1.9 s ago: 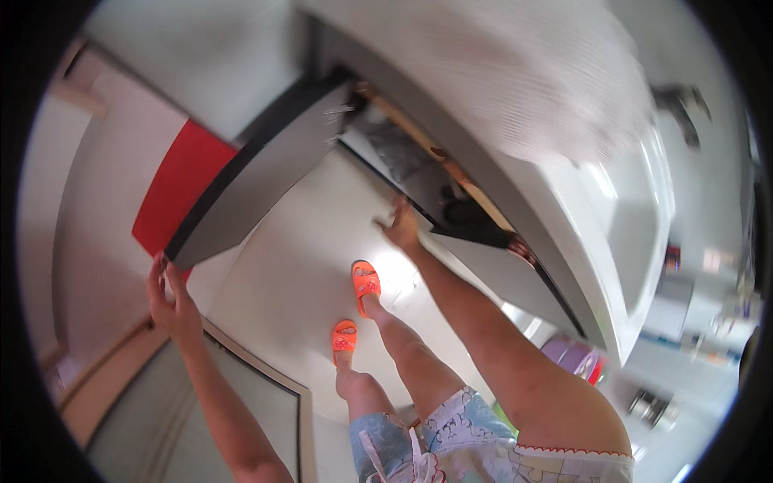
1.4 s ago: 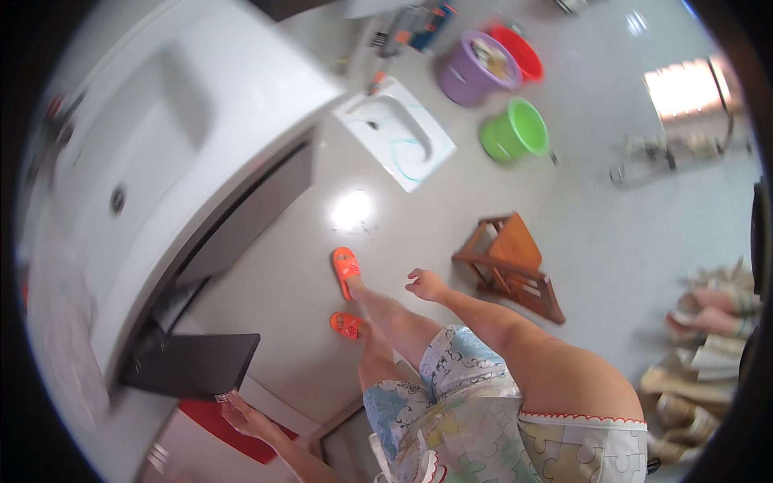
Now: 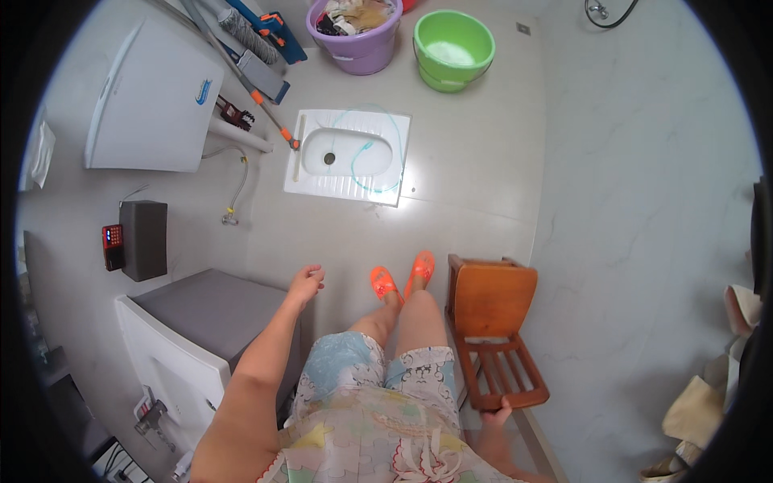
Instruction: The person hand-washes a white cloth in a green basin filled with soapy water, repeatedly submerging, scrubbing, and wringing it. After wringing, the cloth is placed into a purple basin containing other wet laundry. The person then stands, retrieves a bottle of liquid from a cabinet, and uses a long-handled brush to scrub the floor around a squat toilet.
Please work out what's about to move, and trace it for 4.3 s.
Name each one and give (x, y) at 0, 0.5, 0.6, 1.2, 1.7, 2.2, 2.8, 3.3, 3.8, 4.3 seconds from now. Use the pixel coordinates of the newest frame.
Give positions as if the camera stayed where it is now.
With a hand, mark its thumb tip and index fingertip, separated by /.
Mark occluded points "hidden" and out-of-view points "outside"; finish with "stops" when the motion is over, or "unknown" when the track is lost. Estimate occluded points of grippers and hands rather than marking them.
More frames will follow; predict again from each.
small wooden chair: (493, 324) (456, 314) stops
green plastic bucket: (453, 50) (453, 50) (453, 50) (453, 50) (453, 50) (453, 53) (423, 113) (422, 102) (448, 86) (468, 47)
left hand: (323, 272)/(320, 268) (369, 224)/(366, 222) (362, 213)/(360, 215) (402, 180)/(401, 186) (411, 185)/(413, 190) (488, 189)/(487, 192) (487, 223)/(486, 226) (482, 199)/(483, 201) (477, 187)/(476, 190) (472, 154)/(470, 161)
right hand: (504, 397)/(499, 393) (547, 366)/(545, 369) (568, 314)/(565, 319) (519, 81)/(519, 82) (458, 88)/(455, 74) (485, 68)/(478, 68) (425, 108)/(426, 110) (436, 75)/(436, 79) (486, 60)/(485, 64) (509, 50)/(505, 52)

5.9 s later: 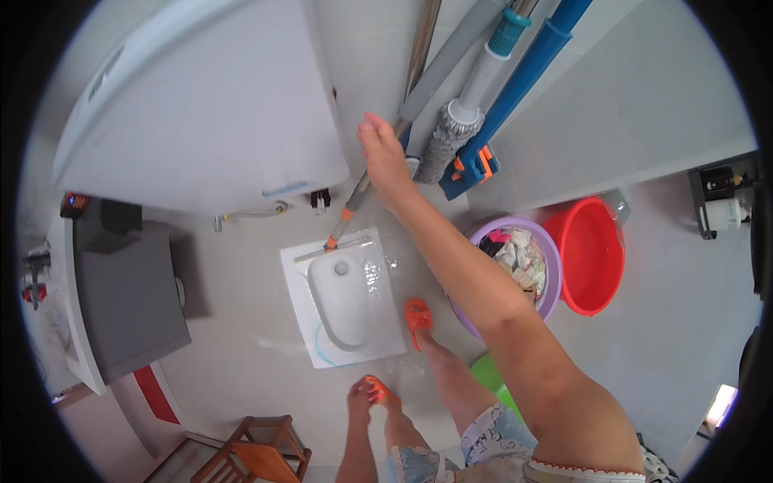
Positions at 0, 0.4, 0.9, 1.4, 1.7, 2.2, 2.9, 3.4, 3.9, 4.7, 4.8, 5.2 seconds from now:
dark red long-handled scrub brush: (320, 198) (320, 198) (334, 170) (335, 150) (348, 158) (295, 249) (389, 365) (410, 395) (403, 382) (386, 312) (387, 318) (382, 312)
left hand: (362, 381)/(362, 380) (335, 242)/(323, 236) (334, 166)/(322, 167) (358, 168)/(348, 162) (350, 177)/(346, 170) (294, 261)/(292, 252) (386, 379)/(394, 362) (407, 408)/(408, 408) (400, 399)/(400, 396) (388, 323)/(386, 320) stops
right hand: (366, 133)/(363, 127) (352, 113)/(347, 115) (406, 204)/(396, 200) (417, 227)/(412, 224) (417, 215)/(413, 212) (418, 243)/(411, 249) (393, 405)/(403, 401) (399, 426)/(396, 429) (394, 413)/(393, 419) (384, 344)/(381, 351) (385, 350)/(382, 358) (382, 344)/(382, 351)

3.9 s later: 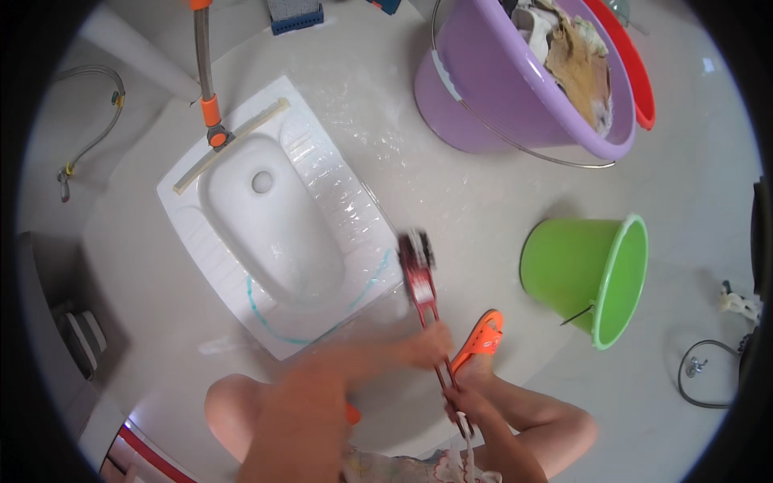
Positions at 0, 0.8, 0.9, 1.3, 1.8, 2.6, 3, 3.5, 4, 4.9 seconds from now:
dark red long-handled scrub brush: (432, 326) (353, 211) (359, 222) (346, 213) (354, 205) (422, 302) (355, 328) (352, 327) (303, 317) (310, 336)
left hand: (438, 357)/(437, 353) (366, 234)/(361, 229) (372, 244)/(367, 240) (363, 237)/(359, 231) (370, 219)/(365, 216) (453, 305)/(447, 299) (379, 315)/(373, 313) (387, 314)/(378, 312) (335, 305)/(326, 302) (340, 333)/(335, 327)
right hand: (441, 387)/(445, 397) (372, 271)/(374, 287) (379, 283)/(380, 299) (369, 272)/(374, 287) (376, 262)/(378, 279) (488, 307)/(501, 309) (406, 309)/(417, 303) (407, 307)/(421, 305) (372, 313)/(386, 314) (369, 351)/(379, 351)

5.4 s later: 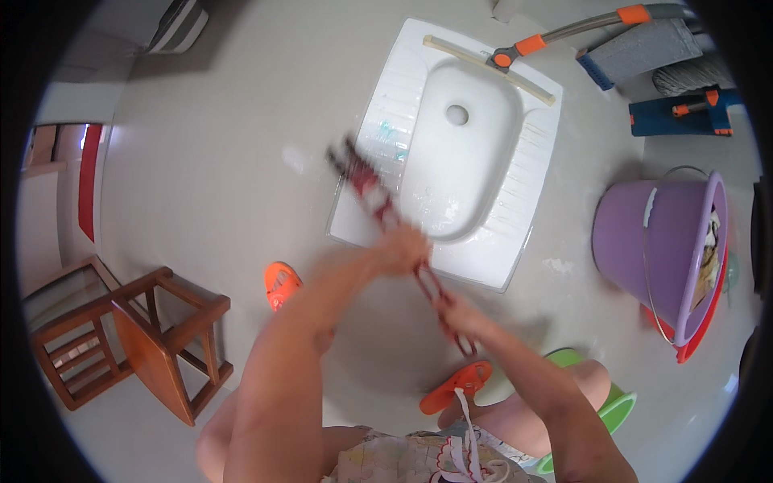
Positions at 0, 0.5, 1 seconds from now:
dark red long-handled scrub brush: (399, 239) (397, 252) (410, 277)
left hand: (416, 266)/(414, 261) (415, 277)/(414, 272) (425, 297)/(426, 293)
right hand: (435, 303)/(435, 310) (436, 311)/(437, 317) (438, 335)/(440, 346)

